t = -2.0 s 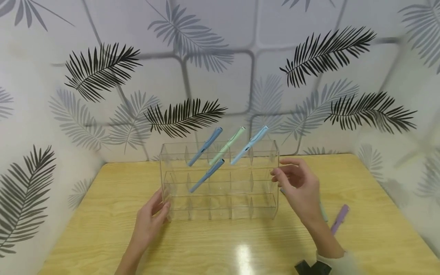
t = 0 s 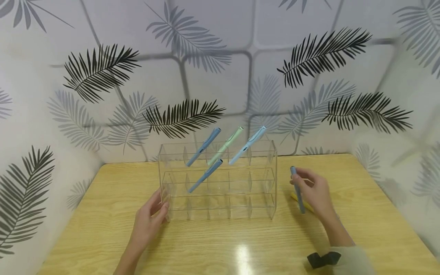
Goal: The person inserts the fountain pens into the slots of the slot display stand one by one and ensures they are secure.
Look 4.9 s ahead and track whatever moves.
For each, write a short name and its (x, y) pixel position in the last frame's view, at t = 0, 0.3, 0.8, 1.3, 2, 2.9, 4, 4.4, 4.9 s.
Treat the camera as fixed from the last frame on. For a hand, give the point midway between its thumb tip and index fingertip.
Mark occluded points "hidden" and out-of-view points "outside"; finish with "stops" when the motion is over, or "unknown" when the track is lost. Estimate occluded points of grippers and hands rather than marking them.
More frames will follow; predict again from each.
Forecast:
blue fountain pen: (298, 190) (305, 188) (296, 185) (274, 169) (247, 161) (227, 173) stops
right hand: (288, 170) (293, 165) (290, 162) (280, 149) (260, 148) (239, 159) (249, 162) (270, 160) (293, 163)

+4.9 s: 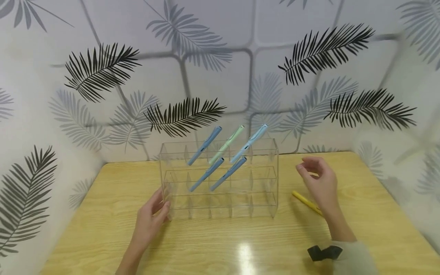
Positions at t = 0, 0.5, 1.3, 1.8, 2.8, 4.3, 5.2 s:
gray-green fountain pen: (318, 197) (318, 197) (309, 184) (320, 187) (315, 177) (260, 162) (249, 172)
right hand: (294, 161) (303, 171) (303, 179) (310, 168) (310, 154) (272, 150) (257, 157)

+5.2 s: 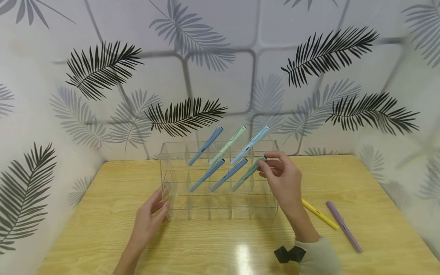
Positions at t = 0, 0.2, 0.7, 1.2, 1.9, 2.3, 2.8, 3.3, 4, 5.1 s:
yellow fountain pen: (317, 212) (317, 212) (317, 212) (317, 212) (317, 212) (317, 212) (301, 201) (302, 191) (302, 182) (256, 181)
right hand: (259, 159) (260, 159) (261, 161) (276, 158) (297, 180) (296, 189) (296, 197) (299, 188) (298, 179) (266, 162)

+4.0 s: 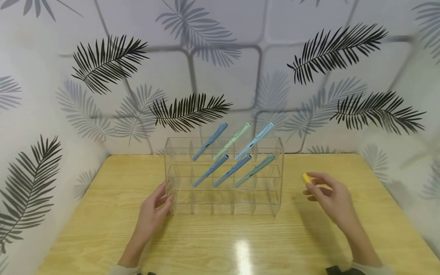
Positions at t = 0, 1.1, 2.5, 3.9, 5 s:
yellow fountain pen: (308, 180) (262, 177) (213, 188) (211, 197) (212, 197)
right hand: (301, 176) (271, 159) (224, 176) (225, 185) (302, 179)

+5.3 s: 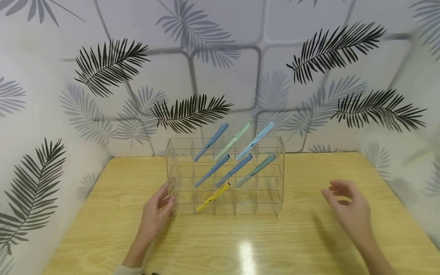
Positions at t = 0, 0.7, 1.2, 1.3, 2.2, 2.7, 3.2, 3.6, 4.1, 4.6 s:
purple fountain pen: (351, 228) (351, 228) (348, 222) (348, 220) (323, 197) (294, 171) (264, 172) (248, 179) (237, 190) (237, 191)
right hand: (320, 182) (329, 195) (328, 195) (329, 194) (312, 176) (293, 166) (270, 165) (256, 174) (243, 183) (246, 184)

